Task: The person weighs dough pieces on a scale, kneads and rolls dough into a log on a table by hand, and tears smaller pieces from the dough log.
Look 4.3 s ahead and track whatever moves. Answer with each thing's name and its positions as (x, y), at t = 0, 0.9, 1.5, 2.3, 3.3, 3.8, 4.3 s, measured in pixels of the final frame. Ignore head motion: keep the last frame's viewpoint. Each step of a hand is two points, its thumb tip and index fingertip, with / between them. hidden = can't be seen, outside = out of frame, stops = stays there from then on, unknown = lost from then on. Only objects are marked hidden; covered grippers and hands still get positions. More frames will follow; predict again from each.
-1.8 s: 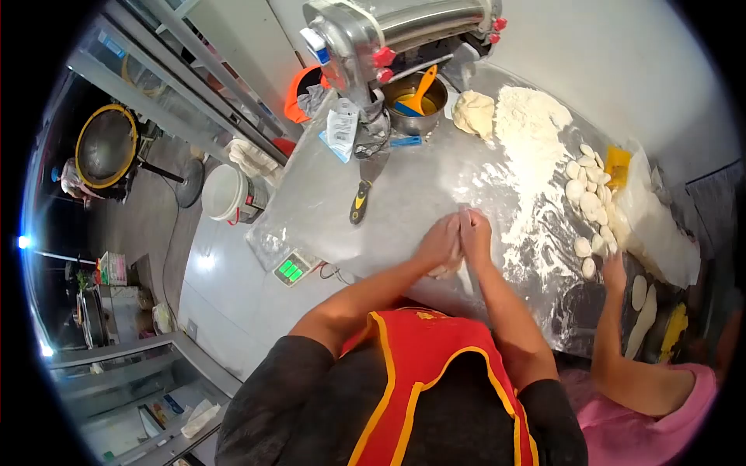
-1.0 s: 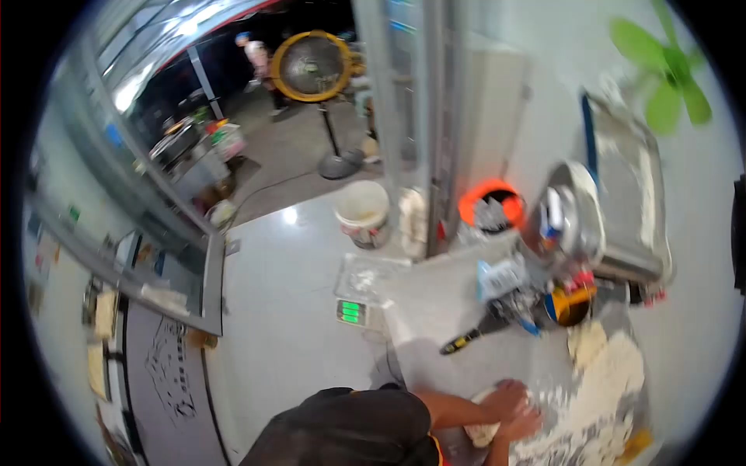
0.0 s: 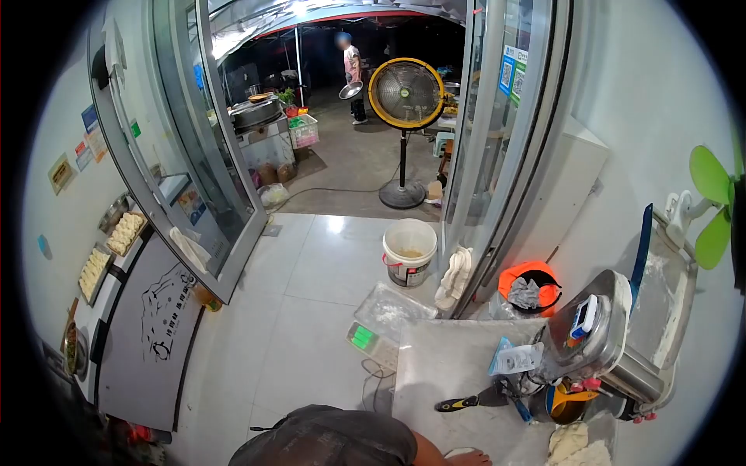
long dough log: hidden hidden (460, 459) outside outside outside outside
left hand: outside outside outside outside (478, 435)/(487, 429) outside outside
right hand: (473, 429)/(489, 429) (442, 444)/(453, 446) (479, 448)/(489, 450) outside outside outside outside

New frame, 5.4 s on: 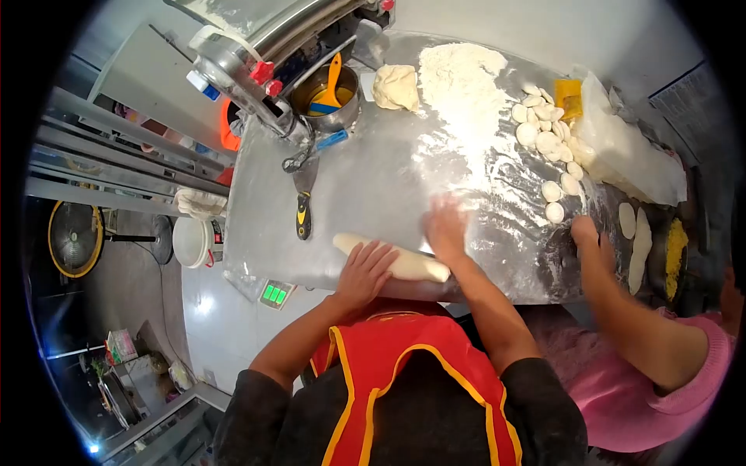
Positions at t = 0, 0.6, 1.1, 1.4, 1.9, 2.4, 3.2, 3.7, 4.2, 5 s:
long dough log: (393, 259) (404, 242) (441, 238) (447, 215) (435, 244) (446, 214) (445, 205) (430, 241) (439, 220) (445, 218)
left hand: (388, 274)/(394, 253) (406, 255)/(416, 230) (436, 242)/(440, 219) (447, 184)/(444, 164) (434, 251)/(435, 229) (449, 190)/(450, 175) (444, 177)/(440, 169) (432, 234)/(432, 219) (435, 207)/(432, 203) (417, 190)/(414, 176)
right hand: (434, 219)/(446, 202) (439, 262)/(439, 236) (440, 236)/(449, 214) (450, 185)/(464, 164) (437, 252)/(442, 228) (451, 196)/(457, 172) (450, 182)/(458, 161) (433, 234)/(439, 214) (438, 212)/(440, 194) (426, 195)/(434, 176)

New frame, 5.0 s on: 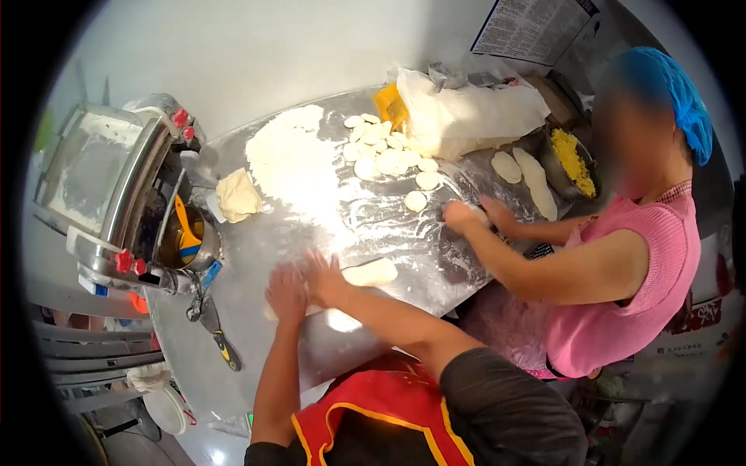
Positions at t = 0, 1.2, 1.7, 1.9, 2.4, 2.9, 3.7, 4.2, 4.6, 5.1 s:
long dough log: (332, 289) (336, 319) (328, 286) (337, 311) (331, 269) (335, 303) (326, 294) (330, 312) (318, 284) (321, 305)
left hand: (295, 281)/(288, 270) (334, 328)/(325, 310) (317, 271)/(311, 254) (339, 326)/(333, 304) (321, 259)/(306, 239) (315, 309)/(296, 290) (297, 291)/(284, 272) (311, 338)/(300, 318) (276, 278)/(262, 261) (293, 321)/(281, 303)
right hand: (303, 282)/(302, 261) (338, 330)/(331, 310) (325, 269)/(327, 244) (364, 325)/(357, 297) (354, 240)/(364, 215) (348, 292)/(351, 262) (299, 290)/(294, 264) (306, 347)/(300, 315) (278, 280)/(275, 256) (291, 331)/(282, 300)

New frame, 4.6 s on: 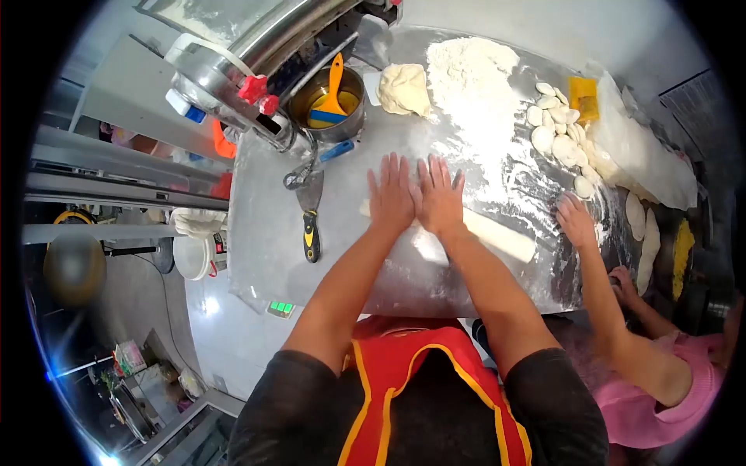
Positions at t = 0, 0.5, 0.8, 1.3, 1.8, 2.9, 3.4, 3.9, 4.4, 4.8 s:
long dough log: (452, 221) (445, 244) (453, 219) (454, 248) (459, 264) (455, 239) (453, 253) stops
left hand: (412, 192)/(405, 167) (404, 244)/(402, 219) (409, 194)/(405, 172) (441, 245)/(434, 217) (436, 282)/(442, 255) (428, 244)/(431, 221) (423, 271)/(428, 246) (411, 205)/(397, 178) (517, 258)/(511, 233) (456, 261)/(454, 241)
right hand: (414, 195)/(423, 170) (399, 252)/(410, 218) (407, 198)/(422, 172) (445, 259)/(454, 230) (494, 294)/(503, 267) (514, 248)/(521, 228) (454, 221)/(460, 198) (451, 240)/(448, 217) (532, 213)/(545, 200) (494, 256)/(492, 244)

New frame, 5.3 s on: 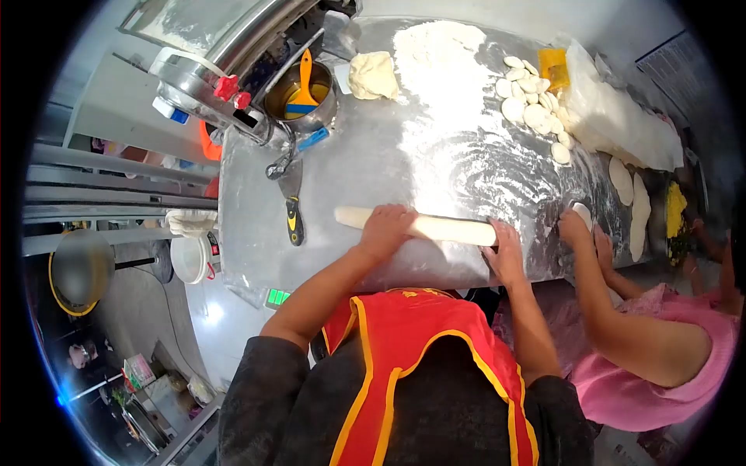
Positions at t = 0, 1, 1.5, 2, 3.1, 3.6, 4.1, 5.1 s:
long dough log: (417, 226) (444, 226) (447, 203) (444, 222) (444, 212) (432, 193) (432, 199) (424, 213)
left hand: (412, 237)/(415, 216) (422, 244)/(420, 214) (425, 196)/(421, 174) (388, 214)/(380, 195) (449, 219)/(441, 187) (429, 175)/(410, 154) (421, 199)/(411, 177) (469, 232)/(471, 198)
right hand: (484, 247)/(492, 219) (482, 249)/(487, 221) (482, 206)/(491, 182) (385, 226)/(381, 208) (483, 219)/(487, 194) (465, 177)/(470, 153) (427, 203)/(428, 174) (492, 229)/(496, 203)

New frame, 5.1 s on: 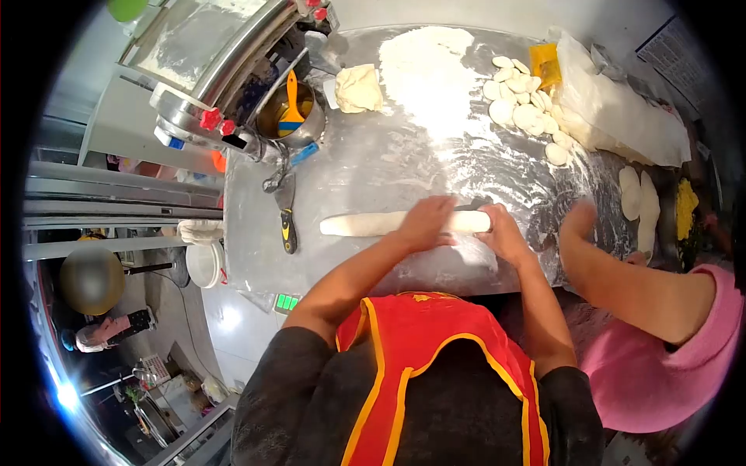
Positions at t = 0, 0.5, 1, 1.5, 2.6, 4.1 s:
long dough log: (406, 223) (409, 223) (402, 223) (396, 220) (396, 223) (388, 223)
small dough piece: hidden hidden (486, 216) (508, 188) (489, 147) (489, 147)
small dough piece: hidden hidden hidden hidden (471, 213) (491, 179)
left hand: (451, 240)/(453, 206) (481, 239)/(471, 217) (480, 227)/(472, 223) (474, 208)/(461, 202) (469, 225)/(457, 220) (445, 227)/(437, 220)
right hand: (476, 237)/(480, 210) (474, 226)/(475, 213) (478, 223)/(479, 215) (490, 193)/(493, 182) (461, 224)/(462, 213) (444, 222)/(443, 211)

